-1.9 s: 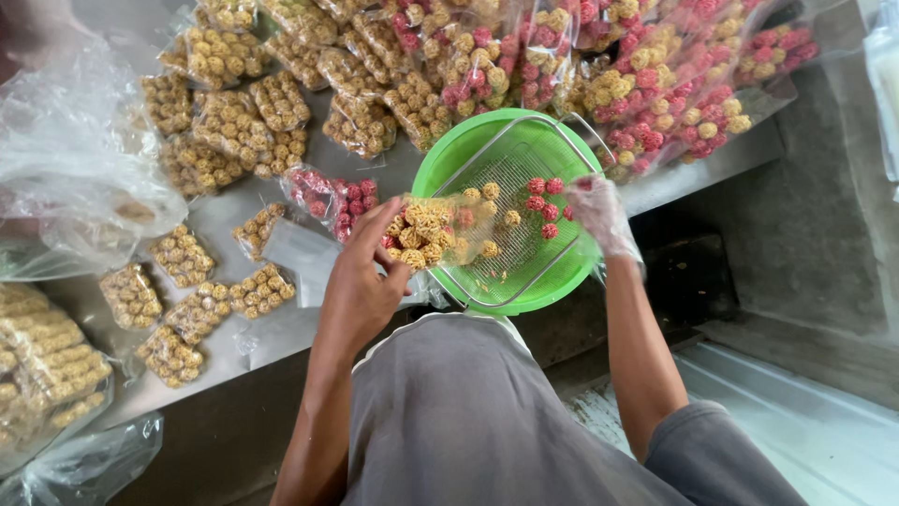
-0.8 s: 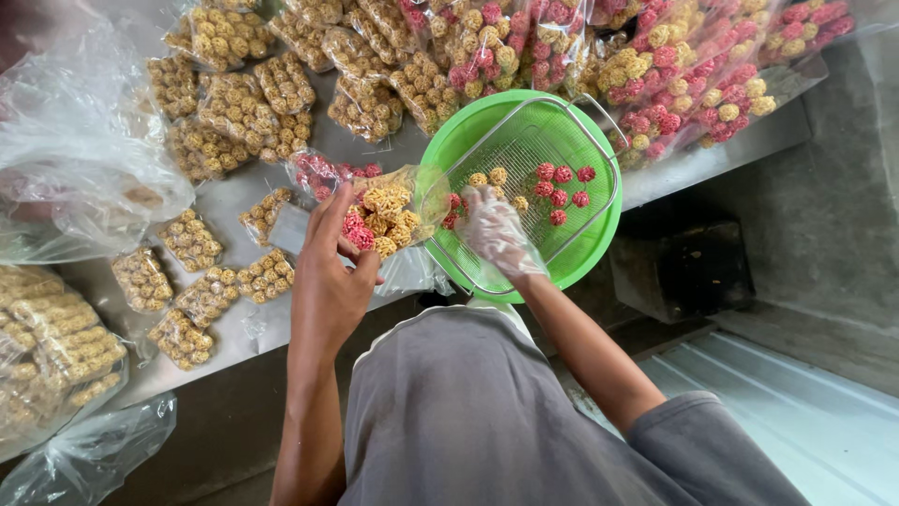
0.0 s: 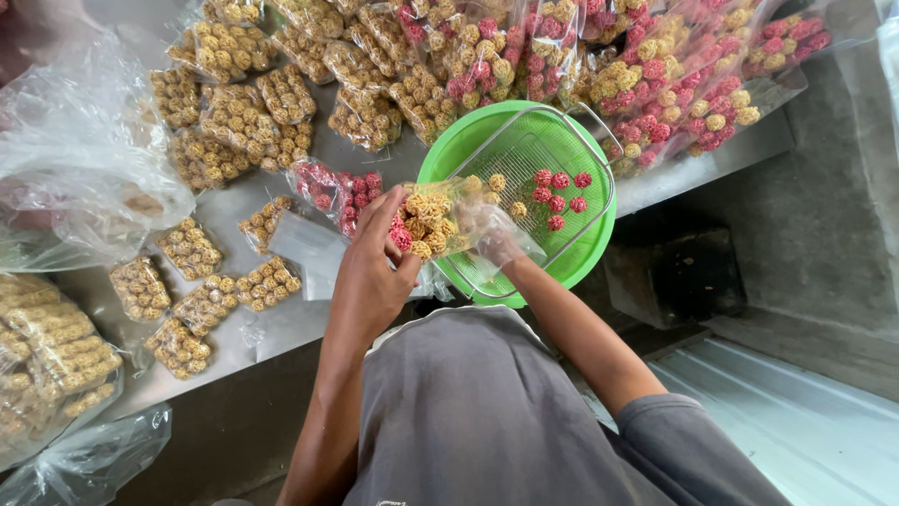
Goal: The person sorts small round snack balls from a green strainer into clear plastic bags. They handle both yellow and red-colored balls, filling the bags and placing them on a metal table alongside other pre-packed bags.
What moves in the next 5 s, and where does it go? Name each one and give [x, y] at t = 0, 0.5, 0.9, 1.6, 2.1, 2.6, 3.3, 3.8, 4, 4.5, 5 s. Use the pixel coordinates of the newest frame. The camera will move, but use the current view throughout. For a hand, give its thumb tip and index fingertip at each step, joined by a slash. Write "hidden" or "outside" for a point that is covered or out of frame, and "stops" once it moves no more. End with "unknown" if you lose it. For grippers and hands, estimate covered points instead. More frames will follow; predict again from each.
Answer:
clear bag of mixed yellow and red balls: [428, 222] [437, 222] [429, 231] [449, 225] [440, 209] [422, 213] [467, 211] [461, 220] [448, 216] [463, 228] [466, 236]
handful of red snack balls: [459, 211] [471, 203] [447, 231] hidden hidden hidden hidden hidden hidden hidden hidden
handful of yellow snack balls: hidden hidden [493, 244] [493, 244] [493, 244] [493, 244] [540, 219] hidden hidden hidden hidden
left hand: [414, 255]/[399, 188] [435, 257]/[421, 185] [419, 263]/[400, 193] [365, 234]/[374, 168] [357, 229]/[377, 154] [408, 242]/[419, 166] [465, 255]/[456, 189] [433, 238]/[436, 195] [416, 243]/[417, 207] [437, 269]/[441, 225] [443, 265]/[437, 209]
right hand: [460, 222]/[455, 208] [481, 225]/[484, 171] [540, 232]/[534, 224] [508, 182]/[437, 188] [500, 176]/[448, 180] [512, 220]/[533, 189] [527, 228]/[530, 206] [543, 167]/[526, 145] [486, 183]/[489, 159] [476, 187]/[474, 165] [470, 245]/[465, 210]

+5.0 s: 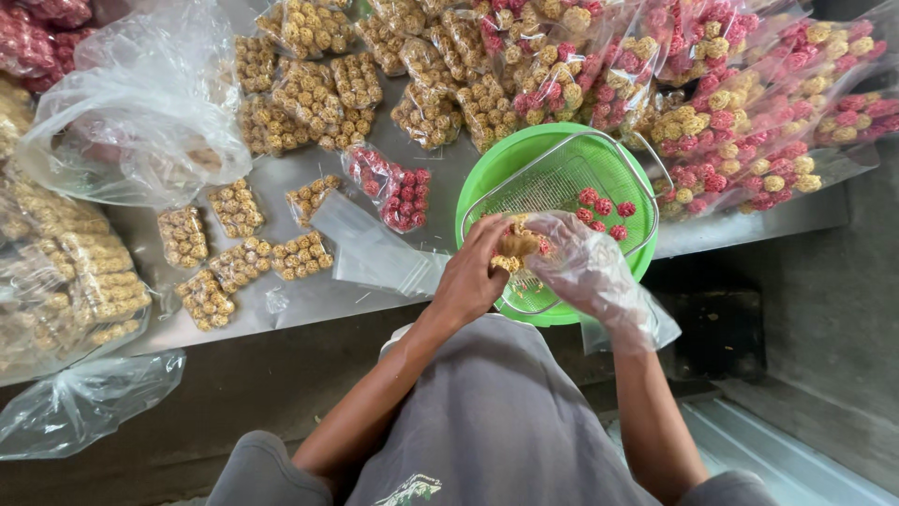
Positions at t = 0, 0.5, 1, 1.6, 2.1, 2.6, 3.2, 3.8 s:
clear bag of mixed yellow and red balls: [515, 247] [542, 232] [588, 183] [583, 258] [771, 288] [751, 212] [729, 232] [729, 232]
left hand: [498, 271]/[504, 217] [533, 242]/[553, 206] [474, 143]/[483, 138] [555, 260]/[576, 233] [589, 263]/[590, 251] [586, 258]/[583, 251] [467, 238]/[468, 238] [346, 157]/[345, 163]
right hand: [532, 258]/[534, 223] [537, 291]/[575, 214] [646, 193]/[647, 185] [661, 280]/[673, 272] [875, 281]/[883, 289] [824, 199]/[833, 188] [790, 170]/[794, 168] [572, 248]/[577, 240]

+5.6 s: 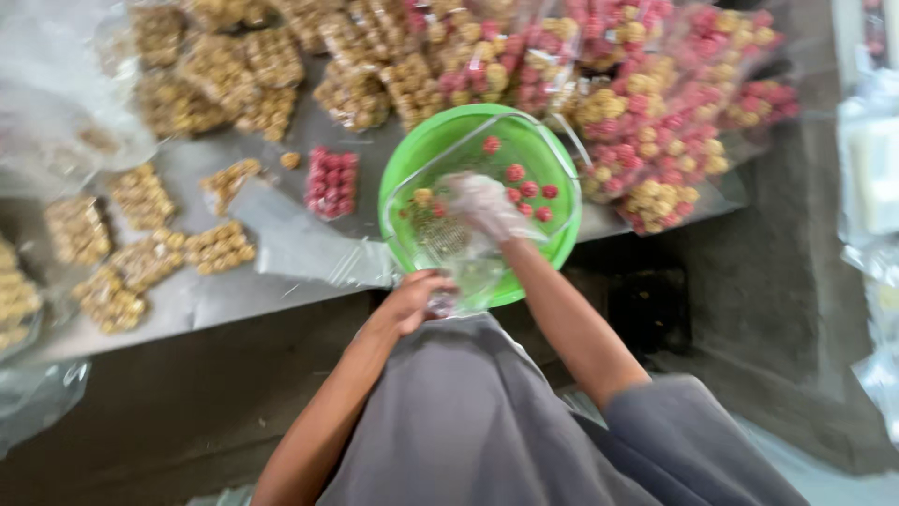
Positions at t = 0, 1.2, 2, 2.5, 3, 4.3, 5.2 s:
small bag with a few red balls: [464, 274] [453, 238] [284, 243] [267, 244] stops
small open bag of yellow balls: [230, 183] [230, 183] [230, 183] [215, 189] [212, 195] [456, 220] [433, 267]
left hand: [446, 280]/[453, 272] [434, 245]/[432, 245] [262, 246]/[250, 233] [227, 185]/[219, 165] [233, 165]/[234, 164] [450, 238]/[450, 248] [388, 274]/[402, 267]
right hand: [447, 199]/[448, 189] [543, 208]/[541, 201] [271, 181]/[271, 177] [267, 174]/[263, 168] [308, 177]/[313, 179] [462, 237]/[453, 236] [465, 224]/[468, 224]

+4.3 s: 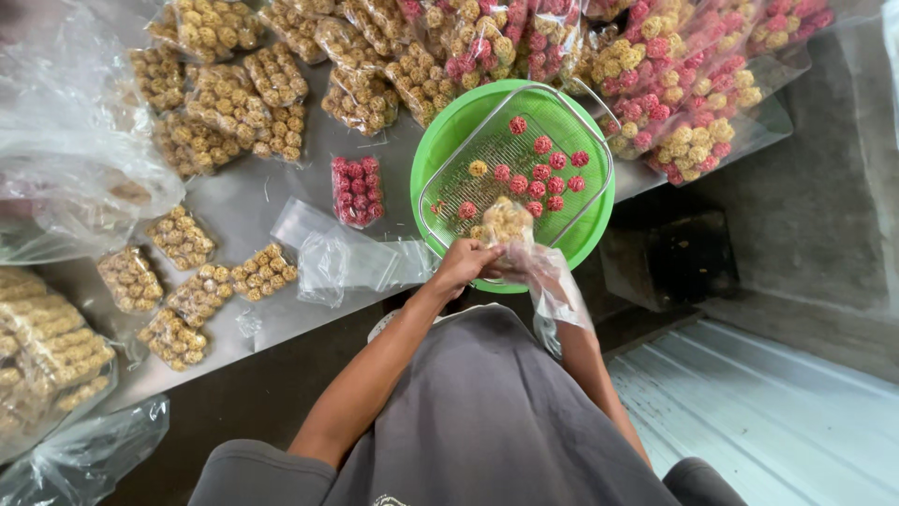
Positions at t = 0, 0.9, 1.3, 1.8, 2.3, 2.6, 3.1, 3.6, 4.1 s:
small open bag of yellow balls: [503, 228] [484, 277] [298, 235] [242, 210] stops
small pack of red balls: [357, 190] [357, 190] [357, 190] [364, 210] [480, 223] [501, 253] [374, 254] [318, 200] [318, 200]
small pack of yellow balls: [226, 101] [226, 101] [226, 101] [226, 101] [226, 101] [226, 101] [226, 101] [212, 99] [299, 142]
left hand: [502, 249]/[503, 259] [445, 296]/[458, 287] [275, 258]/[266, 241] [341, 234]/[330, 194] [464, 225]/[468, 231] [486, 259]/[493, 259] [366, 238]/[363, 237] [245, 135]/[248, 124] [282, 143]/[283, 144]
right hand: [518, 250]/[506, 249] [516, 233]/[518, 231] [346, 213]/[351, 208] [375, 198]/[373, 212] [495, 244]/[482, 235] [492, 241]/[486, 243] [508, 225]/[508, 229] [448, 235]/[453, 242] [404, 220]/[418, 209]

